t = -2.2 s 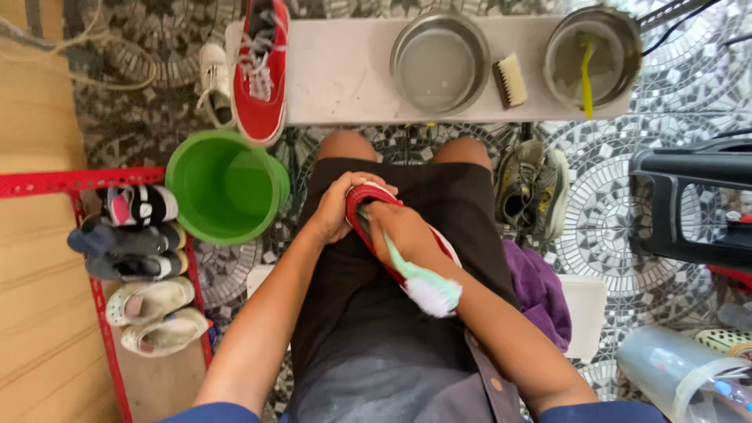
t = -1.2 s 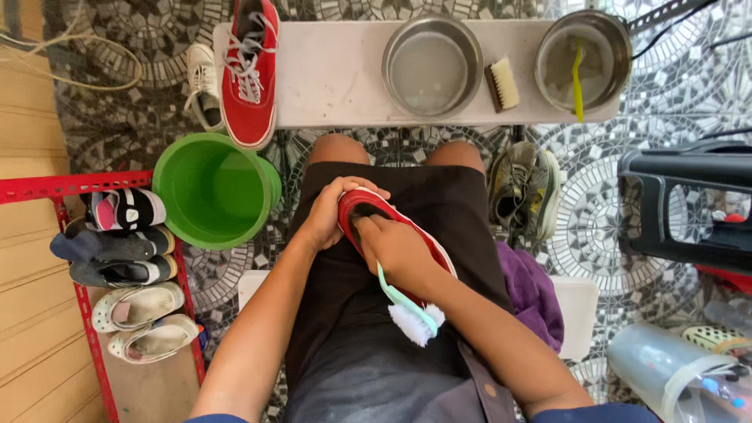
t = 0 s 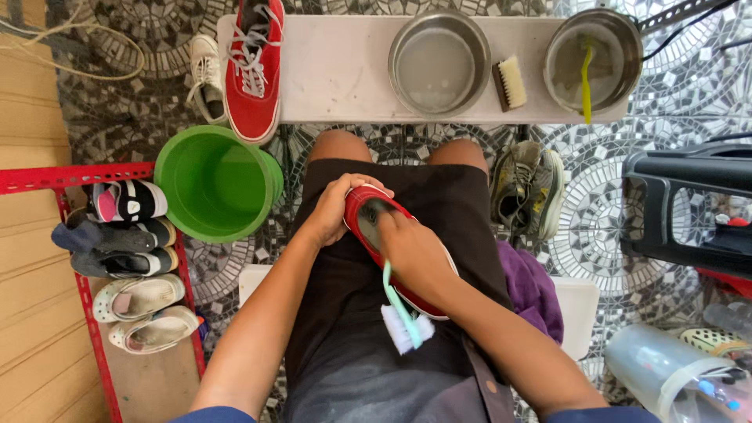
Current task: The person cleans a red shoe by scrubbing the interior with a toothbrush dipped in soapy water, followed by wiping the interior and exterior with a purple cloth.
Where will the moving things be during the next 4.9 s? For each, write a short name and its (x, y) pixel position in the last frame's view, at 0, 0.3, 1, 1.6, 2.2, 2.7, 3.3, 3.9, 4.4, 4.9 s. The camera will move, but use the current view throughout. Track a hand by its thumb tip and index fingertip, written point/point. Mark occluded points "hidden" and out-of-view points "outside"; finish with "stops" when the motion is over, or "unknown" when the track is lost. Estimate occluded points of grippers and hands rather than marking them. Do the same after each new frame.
red canvas sneaker without laces: (376, 226) (379, 236) (373, 217) (372, 209) (368, 216) (376, 230) (382, 231) (379, 207) (375, 229) (385, 239)
mint green long-handled brush: (396, 303) (407, 313) (391, 299) (403, 285) (396, 291) (402, 301) (412, 313) (408, 288) (399, 302) (420, 307)
right hand: (387, 238)/(387, 232) (395, 248)/(393, 231) (373, 226)/(370, 216) (362, 226)/(365, 226) (376, 223)/(375, 218) (387, 238)/(389, 237) (390, 248)/(393, 250) (366, 235)/(364, 227) (384, 236)/(386, 230) (402, 245)/(402, 237)

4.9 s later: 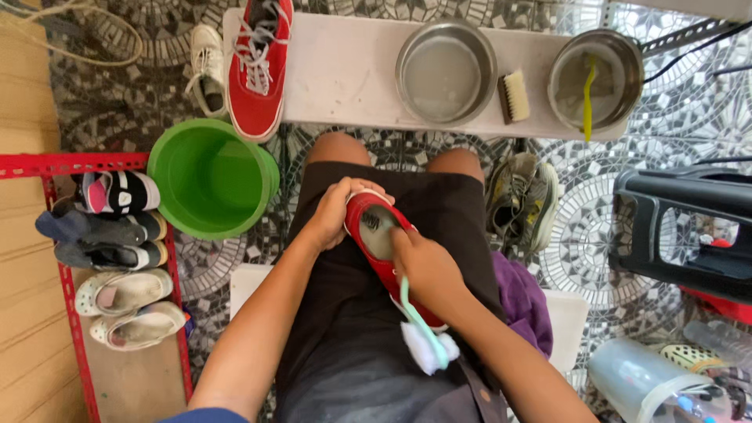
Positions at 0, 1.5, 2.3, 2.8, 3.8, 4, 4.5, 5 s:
red canvas sneaker without laces: (383, 247) (367, 226) (367, 224) (375, 220) (416, 259) (414, 249) (350, 265) (341, 269)
mint green long-handled brush: (415, 317) (394, 300) (378, 302) (407, 297) (662, 274) (631, 248) (506, 89) (644, 108)
left hand: (362, 186)/(383, 191) (362, 188)/(388, 192) (363, 186)/(388, 191) (365, 187)/(390, 192) (364, 179)/(399, 180) (359, 162)/(402, 166) (299, 134)/(361, 156) (291, 156)/(347, 176)
right hand: (399, 253)/(400, 246) (376, 227)/(373, 218) (375, 234)/(373, 227) (371, 244)/(373, 243) (601, 233)/(580, 214) (574, 217)/(558, 215) (472, 71)/(470, 78) (621, 84)/(622, 81)

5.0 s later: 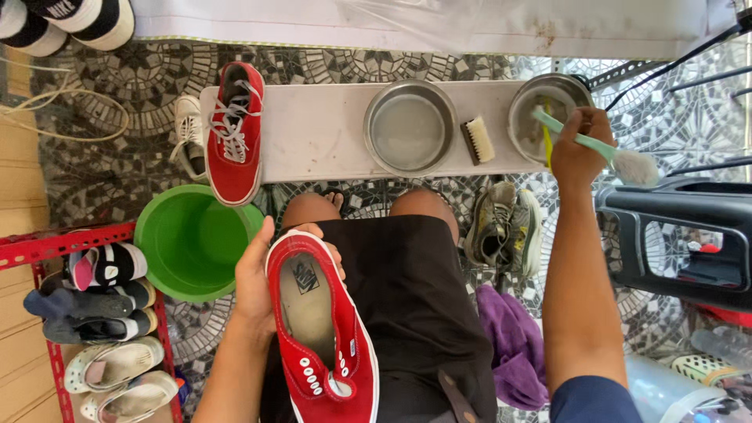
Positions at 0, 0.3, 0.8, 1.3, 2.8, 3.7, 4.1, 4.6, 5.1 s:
red canvas sneaker without laces: (323, 329) (341, 327) (344, 333) (332, 336) (333, 330) (350, 357) (354, 380) (351, 379) (343, 378)
mint green long-handled brush: (591, 143) (576, 141) (519, 143) (451, 144) (436, 136) (436, 142) stops
purple cloth: (512, 345) (512, 345) (512, 345) (512, 345) hidden (512, 325) (539, 338) (431, 418) (395, 340)
left hand: (265, 223)/(321, 235) (291, 221)/(344, 235) (293, 224)/(349, 235) (279, 225)/(340, 235) (280, 219)/(338, 229) (320, 233)/(356, 245) (327, 253)/(362, 266) (329, 252)/(360, 258) (335, 247)/(368, 261)
right hand: (576, 114)/(576, 111) (559, 115)/(557, 112) (488, 117)/(483, 120) (439, 118)/(448, 117) (447, 132)/(449, 150) (498, 358)/(525, 337) (562, 337)/(562, 336) outside outside/(325, 326)

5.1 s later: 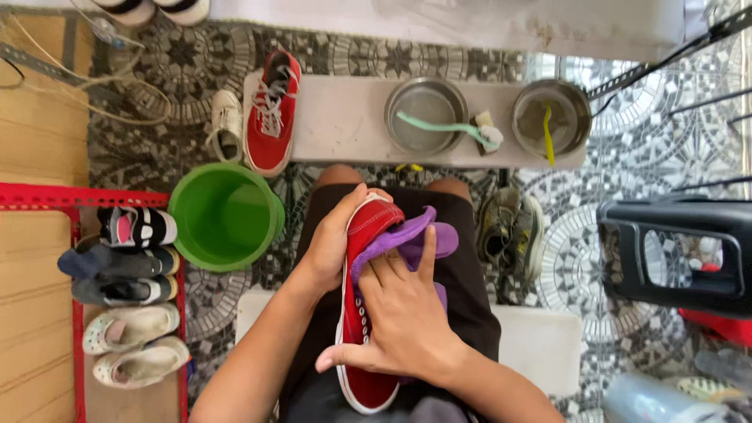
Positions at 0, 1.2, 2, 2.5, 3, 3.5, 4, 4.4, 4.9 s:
purple cloth: (411, 247) (422, 254) (417, 242) (412, 249) (524, 308) (524, 332) (522, 322) stops
left hand: (362, 187)/(388, 202) (369, 194)/(389, 200) (363, 188)/(386, 201) (352, 206)/(374, 211) (329, 184)/(362, 190) (340, 180)/(371, 186) (338, 192)/(364, 206) (335, 196)/(360, 206) (331, 192)/(361, 201)
right hand: (314, 369)/(351, 242) (306, 342)/(355, 238) (319, 336)/(355, 246) (329, 352)/(359, 278) (614, 311)/(610, 287) (533, 331)/(542, 338) (508, 288)/(513, 290) (401, 333)/(382, 308) (391, 349)/(388, 337)

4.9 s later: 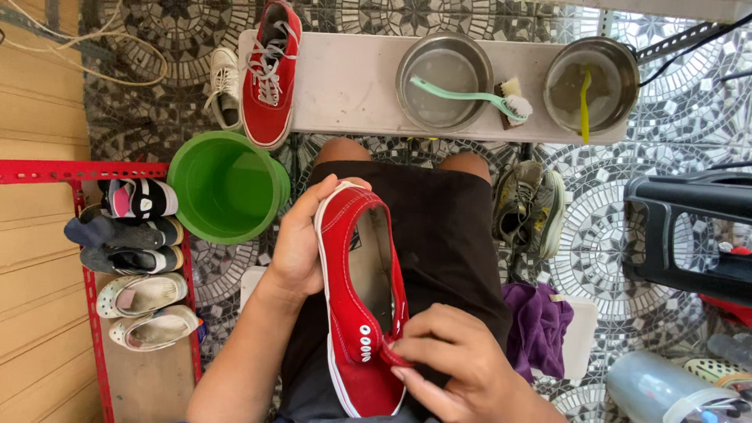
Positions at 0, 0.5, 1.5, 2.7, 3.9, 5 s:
red canvas sneaker without laces: (361, 300) (340, 274) (360, 248) (374, 228) (342, 209) (350, 207)
mint green long-handled brush: (470, 96) (470, 96) (470, 96) (470, 96) (487, 91) (634, 145)
left hand: (332, 178)/(367, 188) (280, 171)/(326, 172) (321, 365)/(310, 310) (317, 191)/(386, 181) (285, 177)/(351, 166) (298, 177)/(364, 168)
right hand: (394, 365)/(392, 351) (396, 382)/(393, 363) (409, 250)/(398, 221) (407, 245)/(412, 219) (500, 86)/(488, 97) (670, 154)/(657, 147)

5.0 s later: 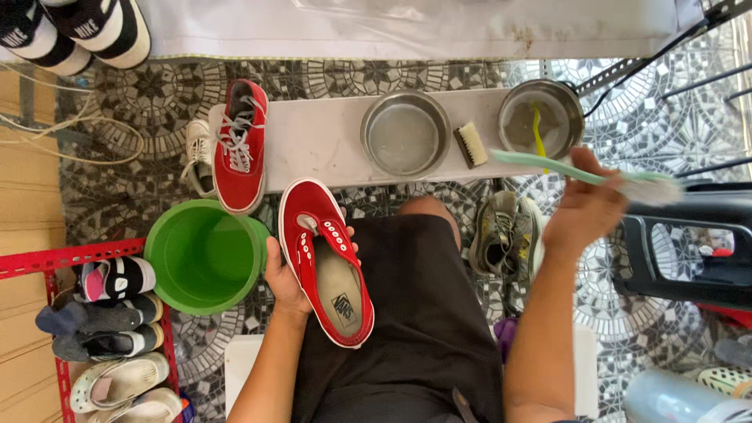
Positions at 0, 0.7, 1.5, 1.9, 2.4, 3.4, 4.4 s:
red canvas sneaker without laces: (325, 263) (323, 260) (336, 259) (335, 258) (326, 262) (334, 260) (360, 272)
mint green long-handled brush: (582, 174) (575, 254) (570, 369) (571, 254) (534, 150) (538, 150) (404, 335)
left hand: (269, 240)/(335, 222) (269, 237)/(334, 210) (280, 235)/(348, 219) (280, 236)/(341, 219) (270, 237)/(335, 222) (280, 231)/(337, 218) (314, 255)/(358, 230)
right hand: (616, 178)/(604, 173) (569, 249)/(578, 231) (554, 358)/(547, 353) (566, 279)/(562, 261) (540, 171)/(540, 159) (538, 178)/(536, 163) (430, 359)/(414, 328)

